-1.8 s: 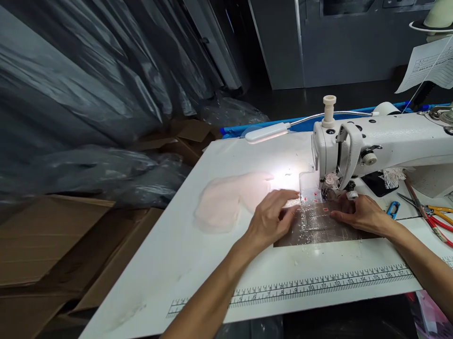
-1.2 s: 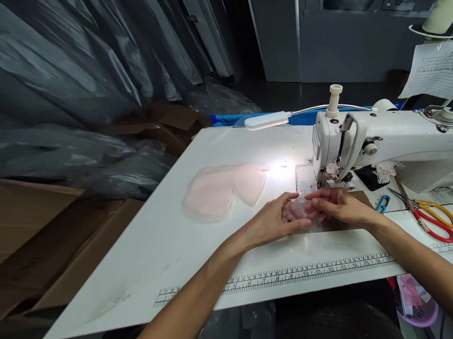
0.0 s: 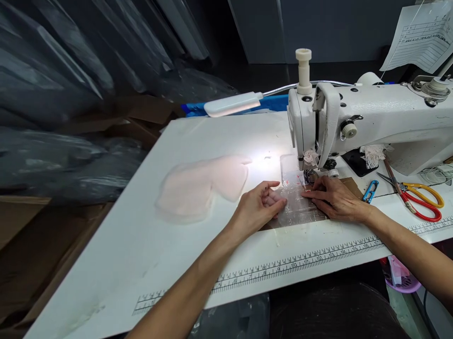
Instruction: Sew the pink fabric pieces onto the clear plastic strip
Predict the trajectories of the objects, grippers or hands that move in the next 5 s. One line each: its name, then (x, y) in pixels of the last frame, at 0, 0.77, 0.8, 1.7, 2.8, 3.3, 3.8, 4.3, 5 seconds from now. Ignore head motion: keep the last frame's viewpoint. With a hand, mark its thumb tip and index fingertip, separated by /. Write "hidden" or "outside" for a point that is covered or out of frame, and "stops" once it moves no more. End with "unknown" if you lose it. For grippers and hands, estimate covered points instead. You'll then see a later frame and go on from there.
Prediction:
sheer pink fabric piece: (296, 201) (296, 202) (296, 202) (297, 203) (301, 199) (303, 193) stops
left hand: (289, 200)/(281, 186) (287, 200)/(282, 187) (287, 200)/(283, 187) (289, 200)/(282, 188) (298, 193)/(298, 192) (301, 186)/(301, 184) (301, 188)/(304, 179) (302, 190)/(306, 180) (302, 191)/(304, 191)
right hand: (312, 201)/(300, 196) (318, 195)/(305, 192) (318, 195)/(305, 194) (315, 201)/(303, 200) (317, 208)/(302, 208) (317, 200)/(304, 197) stops

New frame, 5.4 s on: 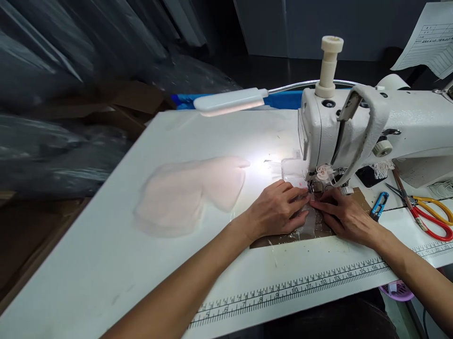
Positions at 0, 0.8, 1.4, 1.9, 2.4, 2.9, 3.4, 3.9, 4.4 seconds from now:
sheer pink fabric piece: (305, 198) (306, 188) (311, 201) (311, 203) (309, 200) (308, 199) (306, 190) (302, 185) (299, 175)
left hand: (307, 208)/(309, 201) (301, 180)/(300, 178) (302, 203)/(307, 198) (310, 214)/(308, 214) (309, 215)/(309, 215) (310, 225)/(312, 219) (307, 225)/(308, 220) (305, 220)/(311, 206) (305, 215)/(310, 196)
right hand: (322, 212)/(307, 205) (326, 208)/(311, 202) (334, 200)/(319, 198) (326, 209)/(312, 201) (327, 209)/(311, 201) (326, 209)/(309, 202) (323, 210)/(308, 202) (321, 207)/(308, 199) (322, 207)/(308, 197)

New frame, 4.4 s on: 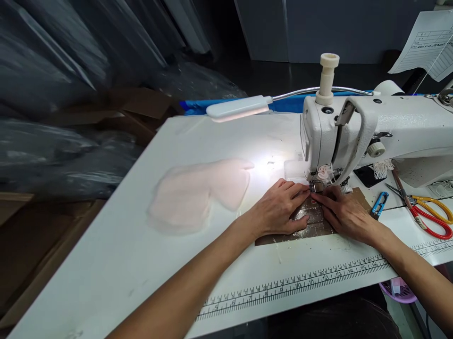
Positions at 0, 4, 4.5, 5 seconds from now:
sheer pink fabric piece: (301, 176) (229, 113) stops
sheer pink fabric piece: hidden (186, 196) (175, 200) (273, 222)
left hand: (307, 214)/(312, 196) (208, 153)/(207, 149) (163, 179)/(167, 176) (244, 206)/(260, 204)
right hand: (323, 206)/(310, 197) (361, 222)/(357, 198) unknown

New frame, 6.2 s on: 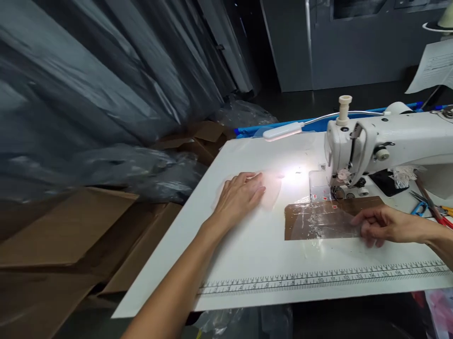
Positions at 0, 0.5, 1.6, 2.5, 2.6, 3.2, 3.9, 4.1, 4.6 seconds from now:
sheer pink fabric piece: (327, 221) (337, 217) (328, 212) (338, 215) (335, 209) (338, 211) (321, 217) (321, 213) (324, 213)
left hand: (263, 189)/(265, 179) (331, 217)/(330, 210) (307, 191)/(297, 198) (318, 206)/(318, 197) (315, 190)/(316, 186) (320, 187)/(321, 181) (315, 215)/(311, 197) (314, 207)/(306, 190) (317, 206)/(305, 193)
right hand: (356, 240)/(350, 230) (346, 225)/(342, 218) (344, 193)/(346, 205) (357, 213)/(356, 209) (353, 204)/(354, 205) (356, 219)/(351, 209) (339, 219)/(328, 211) (338, 213)/(325, 204) (340, 212)/(329, 208)

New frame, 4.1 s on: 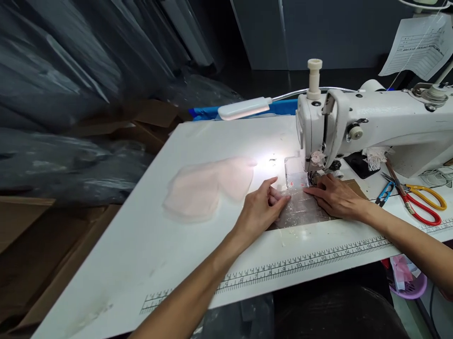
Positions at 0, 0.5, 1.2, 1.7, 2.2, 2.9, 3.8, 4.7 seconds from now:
sheer pink fabric piece: (298, 201) (300, 200) (300, 203) (299, 205) (301, 203) (308, 204) (307, 197) (307, 195)
left hand: (290, 196)/(281, 178) (293, 194)/(280, 181) (293, 198)/(281, 182) (290, 197)/(280, 182) (293, 196)/(280, 182) (307, 195)/(309, 188) (306, 191)/(309, 182) (307, 191)/(309, 182)
right hand: (315, 199)/(302, 192) (317, 198)/(306, 196) (317, 198)/(306, 196) (322, 207)/(309, 208) (323, 208)/(309, 208) (322, 206)/(309, 207) (320, 199)/(310, 198) (323, 198)/(311, 198)

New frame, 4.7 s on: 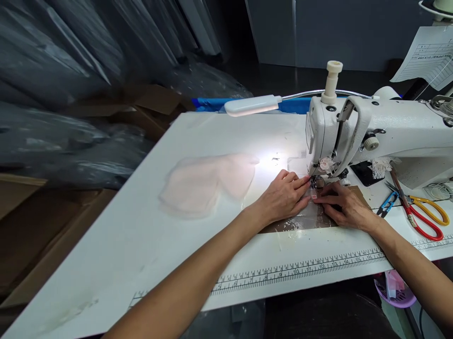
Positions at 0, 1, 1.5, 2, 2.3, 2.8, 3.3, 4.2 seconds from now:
sheer pink fabric piece: (308, 200) (307, 193) (304, 184) (313, 189) (317, 195) (315, 198) (312, 198) (306, 188)
left hand: (309, 195)/(311, 186) (311, 205)/(311, 198) (310, 198)/(310, 190) (303, 185)/(303, 179) (308, 201)/(309, 199) (309, 202)/(310, 205) (309, 203)/(312, 207) (307, 214)/(309, 210)
right hand: (324, 204)/(312, 203) (323, 204)/(309, 198) (322, 204)/(309, 196) (335, 189)/(326, 193) (332, 192)/(320, 193) (327, 194)/(319, 196) (326, 198)/(312, 195) (323, 200)/(311, 196)

